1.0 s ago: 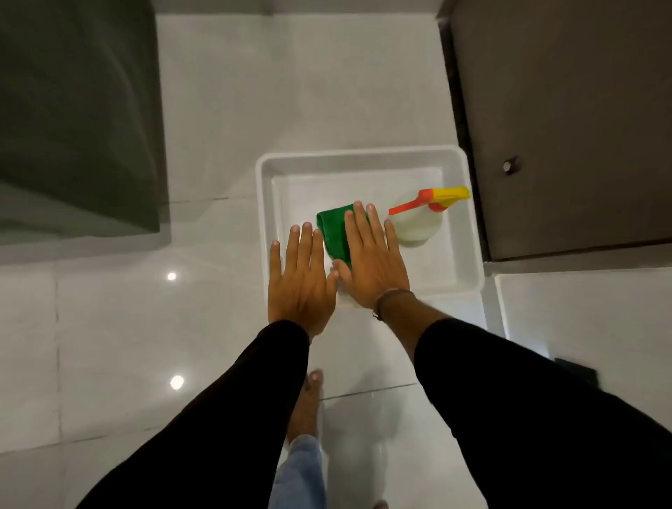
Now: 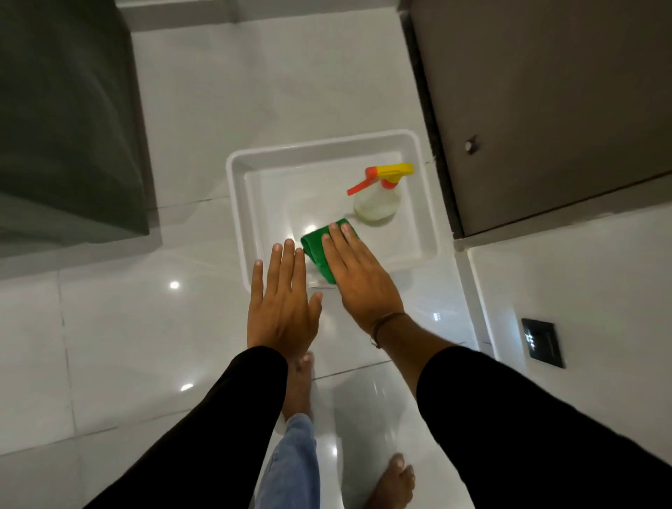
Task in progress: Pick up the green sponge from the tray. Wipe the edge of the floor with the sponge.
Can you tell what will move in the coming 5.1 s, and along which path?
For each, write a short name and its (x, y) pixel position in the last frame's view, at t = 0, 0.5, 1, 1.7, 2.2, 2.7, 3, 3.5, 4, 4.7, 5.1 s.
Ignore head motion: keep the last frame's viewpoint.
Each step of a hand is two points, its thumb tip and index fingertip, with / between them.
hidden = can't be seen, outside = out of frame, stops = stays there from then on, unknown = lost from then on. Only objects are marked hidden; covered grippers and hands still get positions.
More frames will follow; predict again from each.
green sponge cloth: (326, 248) (418, 382) (443, 334) (447, 320) (455, 316) (479, 412) (470, 373) (455, 313) (479, 409) (474, 393) (465, 353)
left hand: (313, 287)/(290, 248) (409, 396)/(387, 358) (418, 346)/(408, 319) (409, 343)/(402, 318) stops
right hand: (349, 266)/(333, 235) (423, 414)/(427, 375) (456, 350)/(450, 327) (438, 324)/(448, 306) (449, 324)/(457, 305) (470, 417)/(482, 399) (458, 378)/(469, 360) (449, 328)/(458, 309) (466, 411)/(477, 394) (466, 406)/(479, 389) (452, 352)/(462, 333)

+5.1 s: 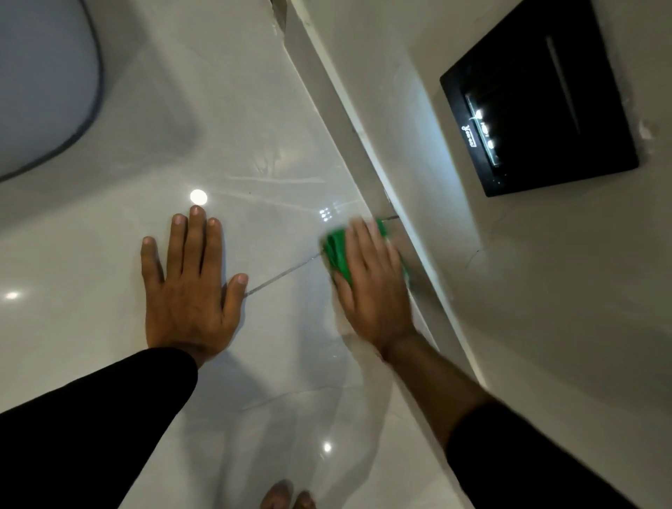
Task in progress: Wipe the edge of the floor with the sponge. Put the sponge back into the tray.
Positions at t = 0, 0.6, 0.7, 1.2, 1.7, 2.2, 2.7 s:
green sponge cloth: (357, 253) (411, 356) (414, 362) (309, 164) (416, 360) (248, 404) hidden
left hand: (234, 273)/(201, 221) (234, 274)/(201, 221) (234, 274)/(201, 221) (232, 274)/(199, 221) (233, 275)/(201, 223) outside unknown
right hand: (332, 260)/(345, 216) (395, 372)/(410, 333) (395, 381)/(411, 339) (308, 202)/(317, 150) (406, 383)/(413, 342) (252, 457)/(253, 313) unknown

